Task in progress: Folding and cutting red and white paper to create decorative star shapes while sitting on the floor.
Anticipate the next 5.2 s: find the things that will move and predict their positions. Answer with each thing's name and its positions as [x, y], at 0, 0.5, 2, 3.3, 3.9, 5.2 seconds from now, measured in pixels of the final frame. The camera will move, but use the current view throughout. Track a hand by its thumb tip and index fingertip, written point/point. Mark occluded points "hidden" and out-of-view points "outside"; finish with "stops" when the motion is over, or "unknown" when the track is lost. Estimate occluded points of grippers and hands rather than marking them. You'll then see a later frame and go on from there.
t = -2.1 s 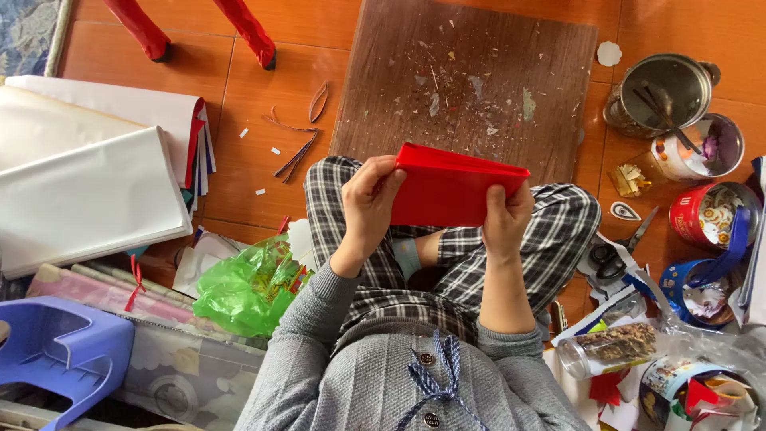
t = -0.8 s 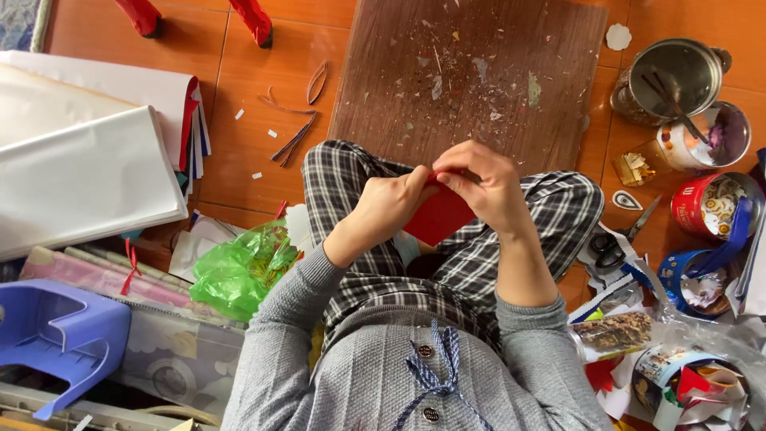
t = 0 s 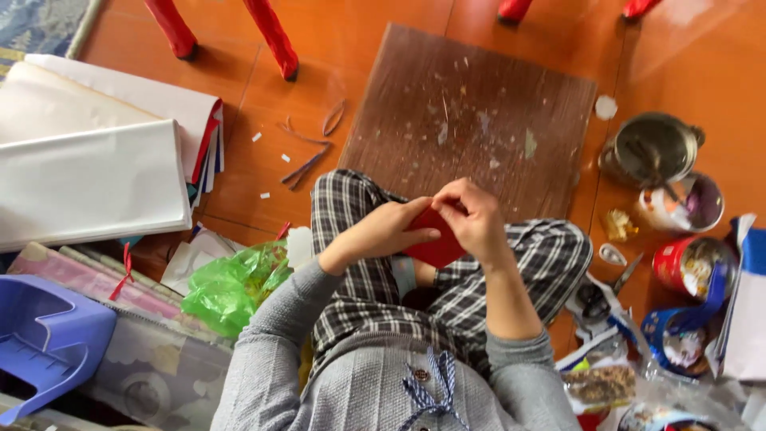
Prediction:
folded red paper: [436, 239] [428, 242] [440, 199] [419, 171] [433, 145] [419, 155]
left hand: [437, 235]/[435, 211] [433, 236]/[428, 229] [425, 192]/[427, 210] [380, 157]/[382, 155] [402, 164]/[399, 162] [400, 159]/[397, 160]
right hand: [429, 203]/[434, 199] [420, 211]/[424, 212] [487, 187]/[472, 210] [426, 170]/[448, 149] [477, 153]/[498, 135] [571, 316]/[591, 304]

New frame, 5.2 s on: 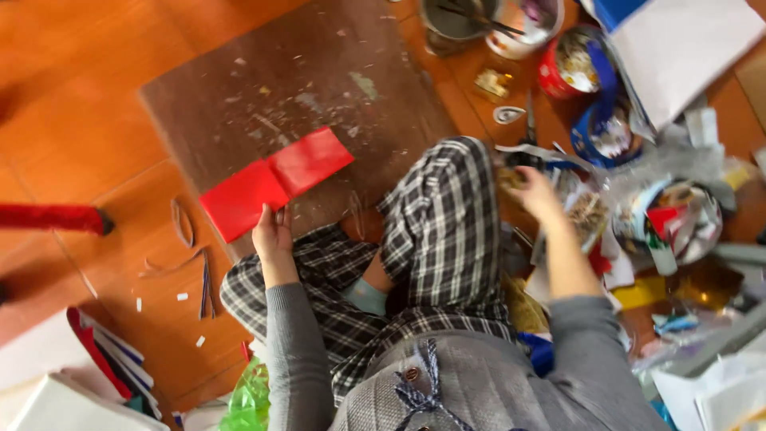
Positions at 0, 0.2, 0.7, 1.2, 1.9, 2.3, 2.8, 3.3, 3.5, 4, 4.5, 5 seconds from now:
gold-handled scissors: [512, 180] [520, 134] [308, 230] [294, 219] [292, 212] [293, 214] [299, 206] [296, 194] [298, 194] [298, 189] [300, 171] [316, 178]
folded red paper: [278, 182] [262, 174] [255, 173] [263, 177] [273, 175] [273, 175] [279, 176] [285, 179] [287, 180] [289, 183] [243, 196] [281, 194]
left hand: [265, 202]/[266, 203] [252, 197]/[254, 197] [246, 197]/[253, 202] [252, 199]/[259, 204] [262, 198]/[269, 202] [264, 197]/[271, 202] [268, 197]/[277, 203] [277, 200]/[284, 207] [278, 201]/[286, 207] [283, 201]/[290, 208] [264, 200]/[269, 204] [266, 227]/[246, 214]
right hand: [507, 198]/[514, 173] [499, 158]/[517, 131] [301, 223]/[302, 235] [284, 215]/[291, 229] [280, 207]/[287, 221] [279, 211]/[286, 223] [290, 204]/[295, 219] [285, 193]/[293, 211] [285, 194]/[294, 210] [285, 186]/[294, 201] [283, 174]/[293, 179] [297, 210]/[300, 177]

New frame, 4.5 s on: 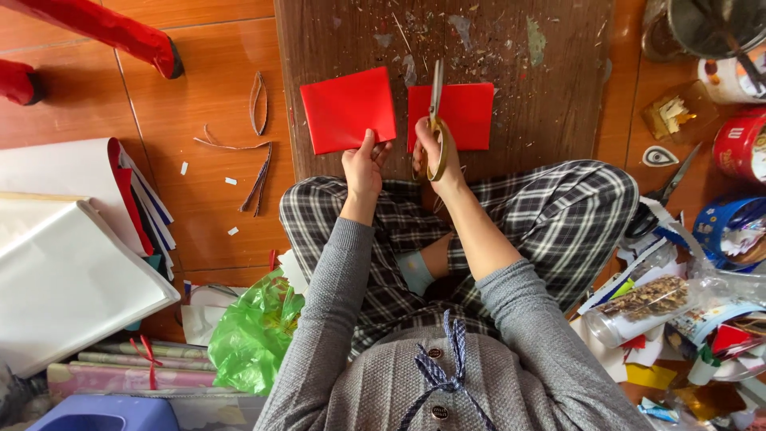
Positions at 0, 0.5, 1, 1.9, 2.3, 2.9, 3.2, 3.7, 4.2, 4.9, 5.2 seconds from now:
gold-handled scissors: [433, 122] [462, 150] [477, 167] [491, 141] [449, 161] [403, 160] [401, 158] [401, 158] [405, 153] [407, 151] [408, 142]
folded red paper: [348, 110] [406, 143] [422, 165] [376, 137] [368, 85] [378, 95] [382, 97] [385, 94] [392, 103] [394, 112] [396, 116]
left hand: [369, 127]/[370, 132] [367, 165]/[353, 140] [394, 188]/[387, 173] [370, 145]/[364, 136] [374, 99]/[356, 95] [383, 108]/[376, 118] [386, 115]/[381, 129] [385, 114]/[379, 125] [379, 112]/[375, 123] [384, 120]/[378, 131] [390, 129]/[385, 139]
right hand: [417, 118]/[417, 124] [424, 176]/[440, 137] [449, 172]/[461, 169] [458, 162]/[473, 145] [433, 170]/[436, 156] [393, 153]/[390, 162] [389, 151]/[386, 159] [390, 155]/[390, 158] [399, 143]/[395, 159] [396, 143]/[403, 148] [392, 130]/[398, 131]

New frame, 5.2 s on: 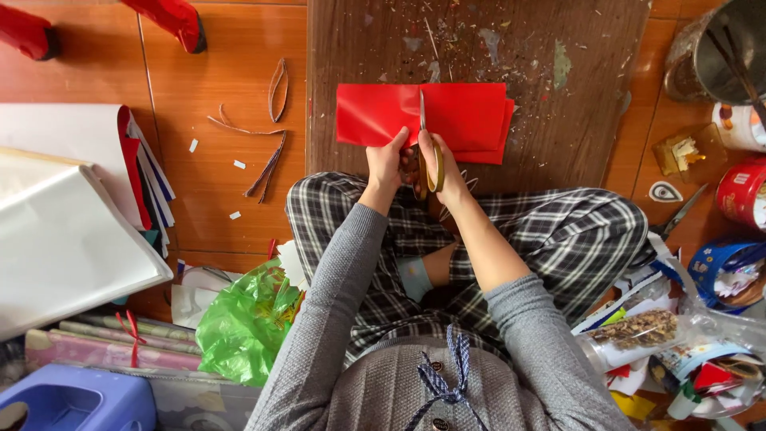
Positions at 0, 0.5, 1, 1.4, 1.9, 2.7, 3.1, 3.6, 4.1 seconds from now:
gold-handled scissors: [425, 144] [426, 122] [451, 127] [441, 220] [439, 314] [420, 347] [419, 347] [416, 340] [421, 312]
folded red paper: [413, 116] [408, 114] [386, 145] [377, 193] [348, 222] [364, 237] [368, 234] [371, 234] [399, 240]
left hand: [406, 128]/[399, 139] [411, 129]/[403, 135] [418, 175]/[400, 160] [396, 233]/[382, 223] [364, 279]/[347, 257] [354, 299]/[351, 277] [356, 293]/[350, 274] [359, 293]/[355, 280] [393, 304]/[377, 285]
right hand: [412, 129]/[415, 132] [416, 134]/[417, 139] [422, 154]/[445, 127] [404, 241]/[415, 211] [440, 343]/[417, 286] [414, 373]/[396, 325] [415, 381]/[397, 325] [411, 376]/[398, 325] [411, 345]/[398, 298]

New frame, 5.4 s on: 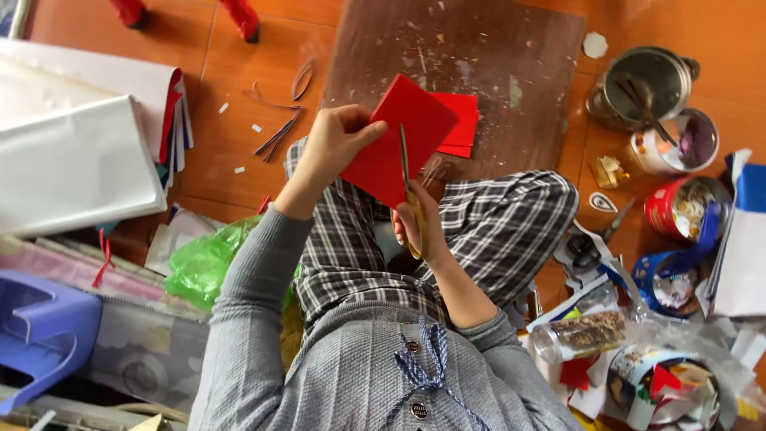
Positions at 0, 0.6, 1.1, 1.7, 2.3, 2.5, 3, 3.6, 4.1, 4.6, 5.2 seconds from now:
gold-handled scissors: [409, 195] [409, 187] [382, 147] [326, 81] [433, 93] [488, 99] [489, 90] [473, 100] [493, 97] [480, 103] [428, 142]
folded red paper: [397, 140] [387, 155] [356, 140] [309, 99] [309, 94] [308, 106] stops
folded red paper square: [460, 120] [460, 120] [460, 120] [460, 120] [460, 120] [460, 120] [448, 112] [440, 92] [431, 108] [429, 99] [384, 28]
left hand: [393, 129]/[385, 127] [394, 129]/[390, 124] [363, 100]/[362, 105] [312, 60]/[310, 66] [289, 64]/[292, 71] [346, 70]/[335, 57] [422, 106]/[434, 85] [421, 117]/[426, 104] [405, 125]/[399, 108] [420, 122]/[409, 113] [383, 62]/[368, 57]
right hand: [394, 202]/[387, 189] [396, 195]/[387, 182] [364, 145]/[364, 133] [306, 81]/[310, 84] [421, 95]/[418, 98] [481, 96]/[475, 97] [479, 85]/[481, 85] [446, 97]/[457, 96] [440, 111]/[461, 72] [440, 123]/[462, 89] [428, 157]/[409, 135]

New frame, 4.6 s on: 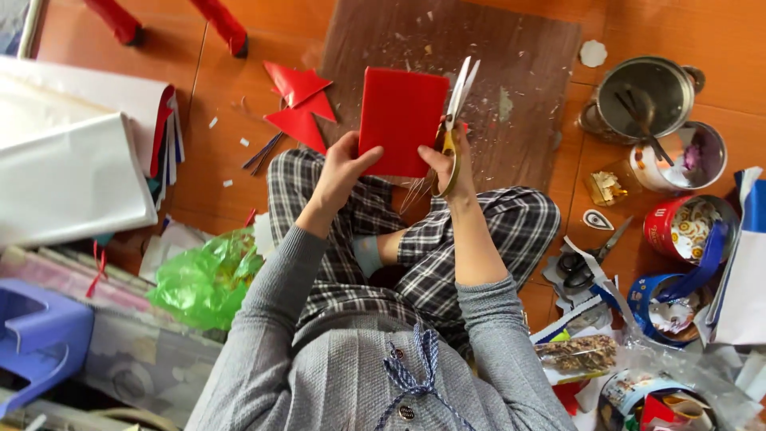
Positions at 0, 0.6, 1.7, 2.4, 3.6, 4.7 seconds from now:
gold-handled scissors: [450, 129] [395, 171] [392, 177] [393, 171] [397, 175] [401, 173]
folded red paper square: [402, 122] [346, 57] [362, 72] [381, 78] [392, 122] [383, 145]
left hand: [389, 149]/[380, 138] [342, 93]/[329, 87] [342, 110]/[341, 100] [356, 120]/[334, 54] [367, 134]/[363, 79] [380, 94]/[380, 86]
right hand: [409, 149]/[433, 114] [391, 187]/[378, 161] [381, 189]/[374, 170] [387, 183]/[377, 172] [390, 187]/[382, 184] [391, 183]/[383, 175]

